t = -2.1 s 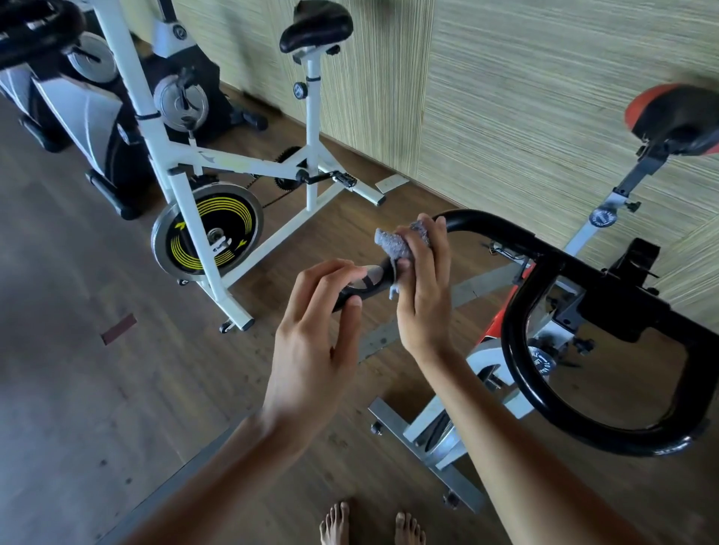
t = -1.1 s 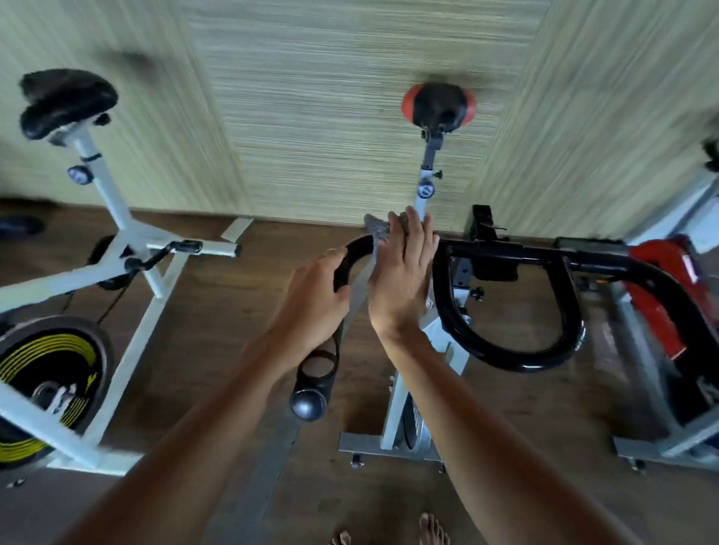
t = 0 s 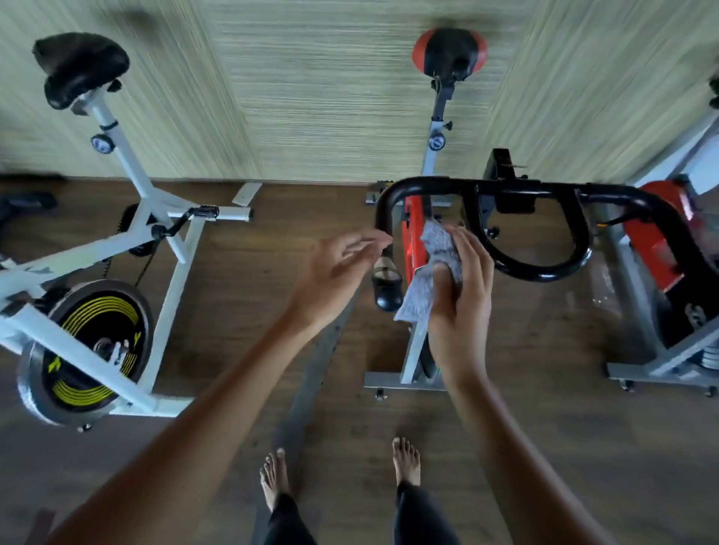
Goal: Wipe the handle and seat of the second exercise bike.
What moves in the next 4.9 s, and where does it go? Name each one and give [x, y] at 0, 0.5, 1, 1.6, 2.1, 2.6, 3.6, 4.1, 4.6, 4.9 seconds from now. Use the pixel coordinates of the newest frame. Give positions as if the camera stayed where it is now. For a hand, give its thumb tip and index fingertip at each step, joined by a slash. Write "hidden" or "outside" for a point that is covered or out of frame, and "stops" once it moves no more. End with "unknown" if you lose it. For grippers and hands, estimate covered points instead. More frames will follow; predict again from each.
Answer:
small grey cleaning cloth: [431, 267] [378, 302] [381, 290] [373, 280] [380, 255] [378, 215] [456, 176] [423, 234] [397, 225] [391, 219]
left hand: [377, 248]/[390, 241] [380, 267]/[389, 272] [370, 271]/[391, 261] [352, 271]/[380, 275] [350, 190]/[381, 207] [363, 167]/[398, 187] [365, 169]/[389, 193] [385, 196]/[400, 189] [398, 185]/[414, 181] [386, 193]/[396, 177]
right hand: [440, 272]/[450, 239] [363, 303]/[382, 280] [368, 287]/[375, 279] [366, 275]/[365, 274] [371, 246]/[385, 257] [378, 192]/[362, 213] [469, 178]/[433, 162] [421, 224]/[435, 209] [394, 209]/[387, 206] [381, 226]/[378, 223]

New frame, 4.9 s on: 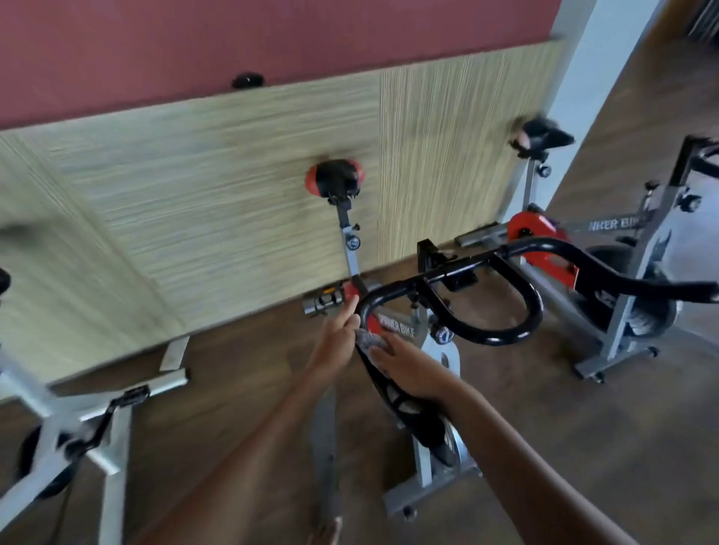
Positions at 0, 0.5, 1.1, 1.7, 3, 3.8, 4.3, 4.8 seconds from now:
small grey cleaning cloth: [373, 342] [387, 357] [592, 400] outside [704, 254] [662, 289] [613, 293] [588, 270]
left hand: [354, 317]/[354, 298] [355, 320]/[356, 301] [526, 335]/[538, 324] [679, 281]/[682, 282] [704, 295]/[700, 271] [716, 308]/[693, 292] [692, 292]/[688, 289] [638, 292]/[643, 279]
right hand: [368, 353]/[361, 349] [391, 365]/[396, 363] [582, 357]/[588, 332] outside [702, 252]/[665, 236] [678, 301]/[659, 292] [608, 305]/[640, 294] [576, 282]/[611, 260]

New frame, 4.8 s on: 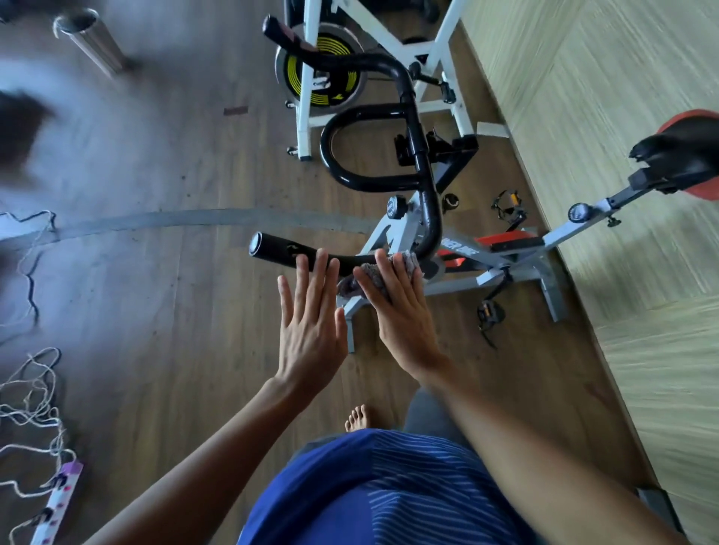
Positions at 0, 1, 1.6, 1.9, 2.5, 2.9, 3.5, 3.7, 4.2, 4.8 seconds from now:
small grey cleaning cloth: [380, 275] [437, 238] [434, 200] [435, 184] [425, 207] [424, 217] [414, 242] [405, 248] [372, 260] [263, 254]
left hand: [334, 307]/[323, 257] [402, 299]/[366, 264] [403, 304]/[366, 266] [398, 309]/[366, 264] [387, 311]/[362, 256] [387, 310]/[362, 257] [335, 287]/[291, 264] [302, 278]/[251, 261] [266, 265]/[260, 245] [227, 259]/[253, 236]
right hand: [385, 294]/[365, 262] [443, 252]/[428, 227] [445, 202]/[420, 183] [439, 190]/[420, 162] [424, 223]/[408, 206] [424, 234]/[409, 214] [418, 274]/[398, 244] [398, 287]/[375, 254] [363, 291]/[330, 257] [287, 277]/[253, 227]

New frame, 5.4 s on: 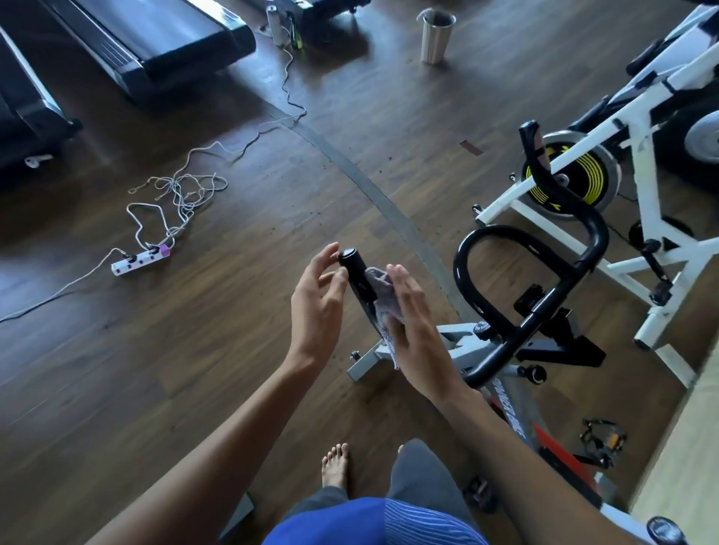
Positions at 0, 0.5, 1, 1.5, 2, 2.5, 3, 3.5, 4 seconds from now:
small grey cleaning cloth: [384, 303] [366, 271] [372, 278] [396, 324] [458, 359] [456, 326] [412, 279] [422, 264] [429, 257]
left hand: [342, 267]/[341, 246] [350, 280]/[338, 253] [351, 293]/[335, 258] [377, 323]/[355, 285] [387, 339]/[367, 299] [352, 320]/[341, 285] [321, 223]/[336, 213] [411, 202]/[430, 206] [448, 204]/[463, 214]
right hand: [386, 315]/[391, 266] [360, 259]/[347, 232] [365, 277]/[353, 255] [403, 350]/[394, 307] [460, 369]/[441, 347] [449, 320]/[432, 302] [422, 239]/[432, 234] [450, 251]/[470, 253] [455, 256]/[459, 271]

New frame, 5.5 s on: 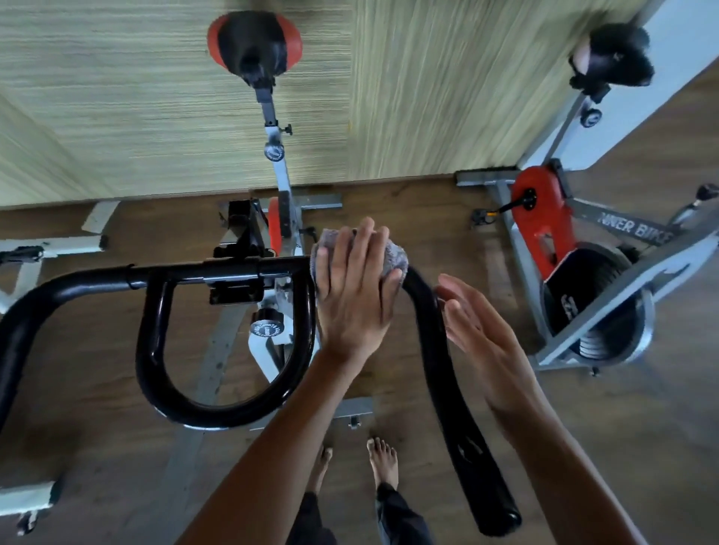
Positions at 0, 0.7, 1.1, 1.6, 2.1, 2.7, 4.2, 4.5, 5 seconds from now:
small grey cleaning cloth: [357, 256] [400, 282] [403, 280] [428, 296] [446, 366] [474, 430] [424, 378] [514, 435] outside
left hand: [389, 261]/[376, 230] [427, 307]/[446, 275] [426, 287]/[447, 259] [432, 328]/[451, 298] [443, 410]/[481, 400] [474, 486]/[509, 456] [380, 322]/[401, 315] [383, 351]/[411, 341] [482, 458]/[501, 441]
right hand: [448, 303]/[435, 280] [481, 406]/[464, 397] [476, 434]/[463, 426] [468, 461]/[471, 440] [537, 509]/[499, 469] [542, 517]/[514, 500] [443, 376]/[433, 349] [544, 417]/[536, 352] outside/[623, 499]

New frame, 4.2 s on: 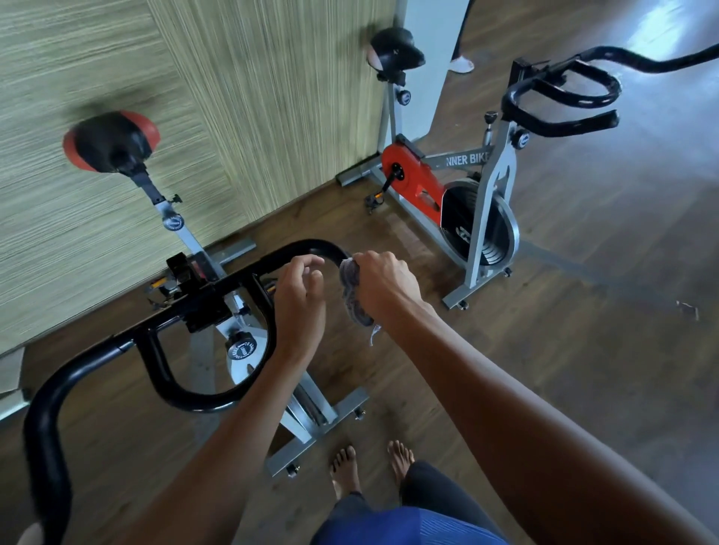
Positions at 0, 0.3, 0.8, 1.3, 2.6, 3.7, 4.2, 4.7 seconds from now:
small grey cleaning cloth: [357, 292] [403, 279] [470, 329] [424, 349] [382, 318] [317, 252] [270, 271] [294, 281]
left hand: [314, 274]/[325, 264] [321, 282]/[334, 268] [397, 302]/[404, 291] [390, 311]/[408, 304] [388, 332]/[413, 319] [232, 297]/[221, 285] [239, 308]/[252, 303] [237, 312]/[238, 285]
right hand: [366, 283]/[354, 274] [411, 261]/[389, 231] [465, 315]/[466, 280] [444, 355]/[459, 313] [362, 306]/[388, 332] [316, 254]/[347, 241] [277, 270]/[306, 246] [298, 283]/[325, 256]

